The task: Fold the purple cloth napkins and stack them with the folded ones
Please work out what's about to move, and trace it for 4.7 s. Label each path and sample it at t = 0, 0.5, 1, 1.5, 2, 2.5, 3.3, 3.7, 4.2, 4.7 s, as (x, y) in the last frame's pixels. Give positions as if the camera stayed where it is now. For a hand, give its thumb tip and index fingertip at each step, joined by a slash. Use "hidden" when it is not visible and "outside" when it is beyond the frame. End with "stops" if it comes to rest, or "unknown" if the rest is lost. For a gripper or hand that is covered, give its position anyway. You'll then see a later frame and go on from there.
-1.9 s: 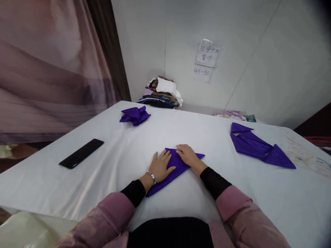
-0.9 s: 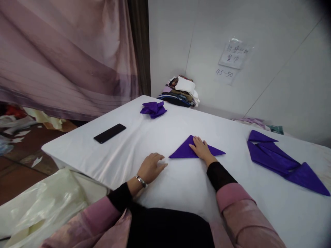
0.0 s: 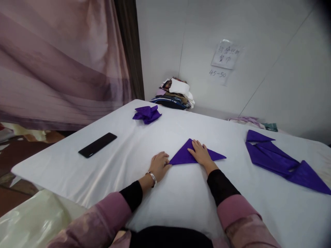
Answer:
purple cloth napkin: (190, 154) (190, 154) (189, 154) (189, 154) (193, 155) (191, 154) (197, 152) (196, 151) (197, 151) (189, 154)
left hand: (170, 165)/(169, 166) (165, 163)/(169, 165) (164, 162)/(168, 164) (155, 161)/(163, 162) (198, 155)/(193, 142) (195, 151)/(190, 143) (198, 152)/(194, 143) (198, 152)/(194, 143) (195, 153)/(196, 144) (179, 150)/(179, 143)
right hand: (189, 149)/(192, 141) (188, 149)/(191, 141) (188, 149)/(191, 142) (188, 149)/(190, 141) (189, 149)/(190, 142) (189, 149)/(190, 141) (202, 142)/(203, 135) (215, 147)/(217, 142) (189, 149)/(190, 140) (188, 151)/(190, 142)

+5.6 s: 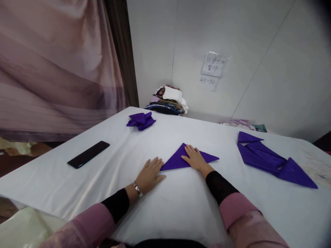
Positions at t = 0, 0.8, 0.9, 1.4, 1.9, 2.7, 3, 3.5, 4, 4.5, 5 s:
purple cloth napkin: (183, 158) (184, 177) (184, 177) (185, 176) (183, 178) (177, 172) (180, 165) (182, 160) stops
left hand: (166, 176)/(166, 162) (192, 179)/(188, 157) (191, 179)/(185, 158) (191, 179)/(186, 161) (186, 170)/(185, 161) (168, 170)/(171, 161) (170, 167)/(173, 167) (171, 159)/(171, 152) (171, 160)/(171, 156) (170, 159)/(172, 161) (168, 159)/(170, 160)
right hand: (182, 157)/(184, 147) (182, 177)/(181, 156) (184, 172)/(183, 152) (203, 153)/(205, 145) (197, 183)/(189, 173) (179, 197)/(171, 196) (186, 168)/(183, 166) (186, 150)/(188, 147) (187, 147)/(188, 148) stops

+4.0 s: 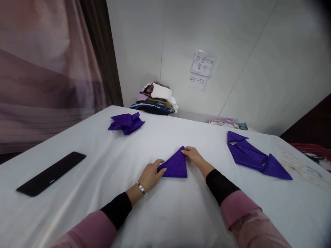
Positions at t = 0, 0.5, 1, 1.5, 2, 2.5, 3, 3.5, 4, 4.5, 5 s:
left hand: (165, 168)/(165, 163) (164, 168)/(166, 169) (162, 167)/(164, 167) (162, 168)/(161, 171) (162, 168)/(160, 171) (156, 170)/(153, 175) (171, 176)/(180, 165) (165, 161)/(172, 154) (165, 163)/(168, 154) (153, 178)/(155, 169) (153, 170)/(153, 171)
right hand: (181, 151)/(182, 152) (182, 150)/(182, 152) (181, 149)/(180, 151) (181, 150)/(180, 150) (182, 149)/(181, 149) (182, 150)/(181, 150) (183, 150)/(181, 149) (189, 159)/(183, 160) (189, 170)/(187, 168) (190, 170)/(190, 170) (190, 171)/(186, 166)

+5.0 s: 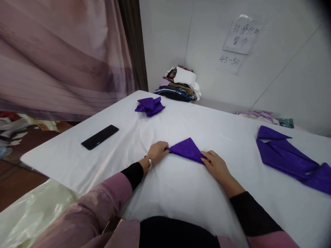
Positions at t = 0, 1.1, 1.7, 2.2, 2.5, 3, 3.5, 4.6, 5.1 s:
left hand: (168, 150)/(168, 151) (166, 150)/(167, 149) (168, 153)/(174, 147) (169, 150)/(173, 150) (167, 150)/(172, 150) (183, 154)/(185, 152) (183, 155)/(186, 148) (179, 151)/(186, 149) (177, 153)/(186, 149)

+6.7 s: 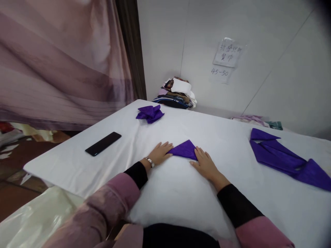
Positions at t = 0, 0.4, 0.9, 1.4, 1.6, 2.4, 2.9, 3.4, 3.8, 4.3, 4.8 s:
left hand: (172, 154)/(175, 147) (168, 153)/(171, 149) (169, 151)/(171, 152) (169, 151)/(172, 151) (168, 150)/(171, 150) (167, 151)/(172, 151) (171, 156)/(174, 151) (169, 152)/(173, 152) (169, 152)/(171, 153) (167, 152)/(170, 152) (169, 150)/(172, 150)

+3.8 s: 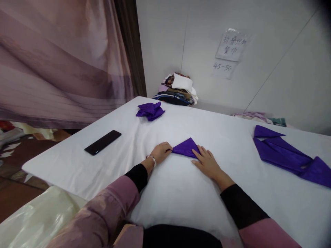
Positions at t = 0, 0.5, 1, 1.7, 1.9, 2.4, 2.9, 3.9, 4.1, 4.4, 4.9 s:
left hand: (170, 151)/(173, 151) (168, 151)/(171, 151) (170, 149)/(173, 149) (168, 149)/(171, 151) (168, 149)/(170, 151) (168, 151)/(171, 153) (170, 150)/(169, 152) (194, 155)/(195, 146) (196, 158)/(194, 145) stops

